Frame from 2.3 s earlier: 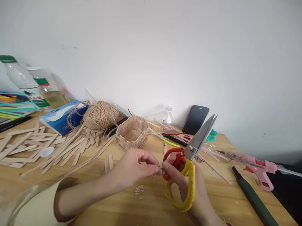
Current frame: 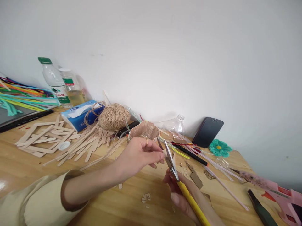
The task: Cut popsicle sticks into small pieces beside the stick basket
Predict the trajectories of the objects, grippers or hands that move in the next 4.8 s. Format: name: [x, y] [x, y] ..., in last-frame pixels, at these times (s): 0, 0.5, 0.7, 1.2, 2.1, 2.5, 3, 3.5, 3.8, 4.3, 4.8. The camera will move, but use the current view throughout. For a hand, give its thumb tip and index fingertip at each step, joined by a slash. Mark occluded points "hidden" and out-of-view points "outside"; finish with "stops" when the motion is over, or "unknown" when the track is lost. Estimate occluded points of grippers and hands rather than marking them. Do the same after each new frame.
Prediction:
scissors with red and yellow handles: [178, 181] [178, 182] [178, 182] [177, 183] hidden hidden [211, 216] [213, 216] [214, 216] [185, 181] [178, 186]
small popsicle stick piece: [165, 154] [165, 154] [165, 155] [165, 156] [172, 176] [174, 180] [159, 167] [160, 166] [160, 166] [160, 166] hidden
small popsicle stick piece: hidden hidden hidden hidden hidden hidden [158, 176] [157, 176] [159, 174] [165, 159] [166, 157]
left hand: [167, 154]/[165, 158] [168, 156]/[165, 158] [167, 157]/[165, 160] [167, 157]/[166, 160] [178, 179]/[175, 181] [179, 184]/[175, 185] [160, 167]/[161, 173] [154, 174]/[157, 179] [157, 173]/[159, 177] [168, 161]/[164, 156] [169, 160]/[163, 157]
right hand: [165, 192]/[165, 186] [166, 191]/[168, 191] [168, 189]/[170, 192] [165, 188]/[174, 196] unknown

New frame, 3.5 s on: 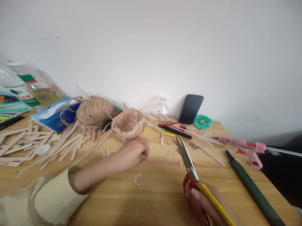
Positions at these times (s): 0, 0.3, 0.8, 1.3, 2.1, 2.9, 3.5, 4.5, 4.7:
scissors with red and yellow handles: [193, 176] [193, 175] [165, 153] [161, 159] [160, 160] [160, 161] stops
small popsicle stick piece: [146, 156] [147, 154] [144, 137] [143, 135] [144, 137] [144, 138] [145, 139] [144, 143] [144, 143]
left hand: [144, 156]/[146, 159] [145, 153]/[147, 157] [147, 138]/[144, 135] [147, 137]/[142, 136] [148, 139]/[143, 139] [149, 139]/[143, 139] [149, 140]/[146, 140] [146, 145]/[135, 142] [146, 145]/[135, 142]

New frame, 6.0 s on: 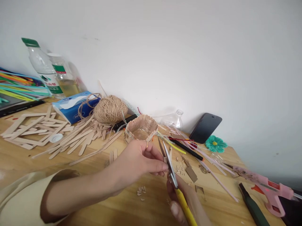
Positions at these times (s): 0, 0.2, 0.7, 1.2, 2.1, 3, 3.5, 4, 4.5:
scissors with red and yellow handles: [176, 186] [176, 186] [178, 185] [178, 186] [176, 187] [177, 188] [176, 187] [177, 189] [186, 182]
small popsicle stick piece: [166, 161] [165, 160] [165, 160] [163, 159] [166, 157] [165, 159] [161, 159] [160, 160] [160, 151]
left hand: [170, 168]/[164, 166] [169, 166]/[165, 165] [168, 161]/[164, 160] [165, 161]/[161, 160] [170, 161]/[163, 161] [166, 163]/[162, 162] [163, 162]/[160, 161] [161, 163]/[161, 163] [161, 152]/[158, 152]
right hand: [172, 203]/[163, 188] [170, 204]/[170, 194] [167, 196]/[172, 194] [169, 197]/[177, 199] [174, 204]/[161, 186] [170, 202]/[169, 200] [168, 194]/[179, 202] [165, 198]/[179, 203] [179, 192]/[184, 202]

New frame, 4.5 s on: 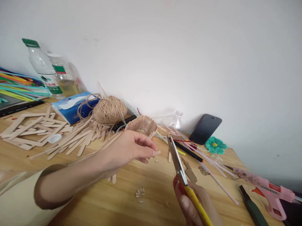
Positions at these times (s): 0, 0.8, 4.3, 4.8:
scissors with red and yellow handles: [185, 184] [175, 189] hidden [183, 182]
small popsicle stick piece: [159, 153] [162, 157] [160, 160] [161, 157]
left hand: [160, 153]/[156, 153] [164, 161]/[161, 161] [160, 163]/[158, 162] [162, 157]/[159, 157]
right hand: [178, 194]/[183, 205] [169, 205]/[165, 202] unknown

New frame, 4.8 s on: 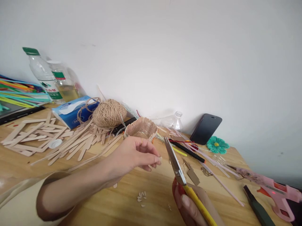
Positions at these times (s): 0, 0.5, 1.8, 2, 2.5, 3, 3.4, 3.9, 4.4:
scissors with red and yellow handles: [184, 185] hidden [179, 195] [178, 194] [178, 193] [179, 193] [179, 192] [176, 190] [176, 190]
small popsicle stick piece: [160, 159] [163, 164] [165, 164] [165, 163] [163, 154] [163, 155] stops
left hand: [162, 159]/[158, 159] [166, 167]/[163, 163] [169, 167]/[164, 167] [168, 165]/[165, 166] [166, 156]/[161, 157] [166, 155]/[162, 157] [163, 153]/[161, 157] [163, 154]/[160, 158] [164, 155]/[162, 160]

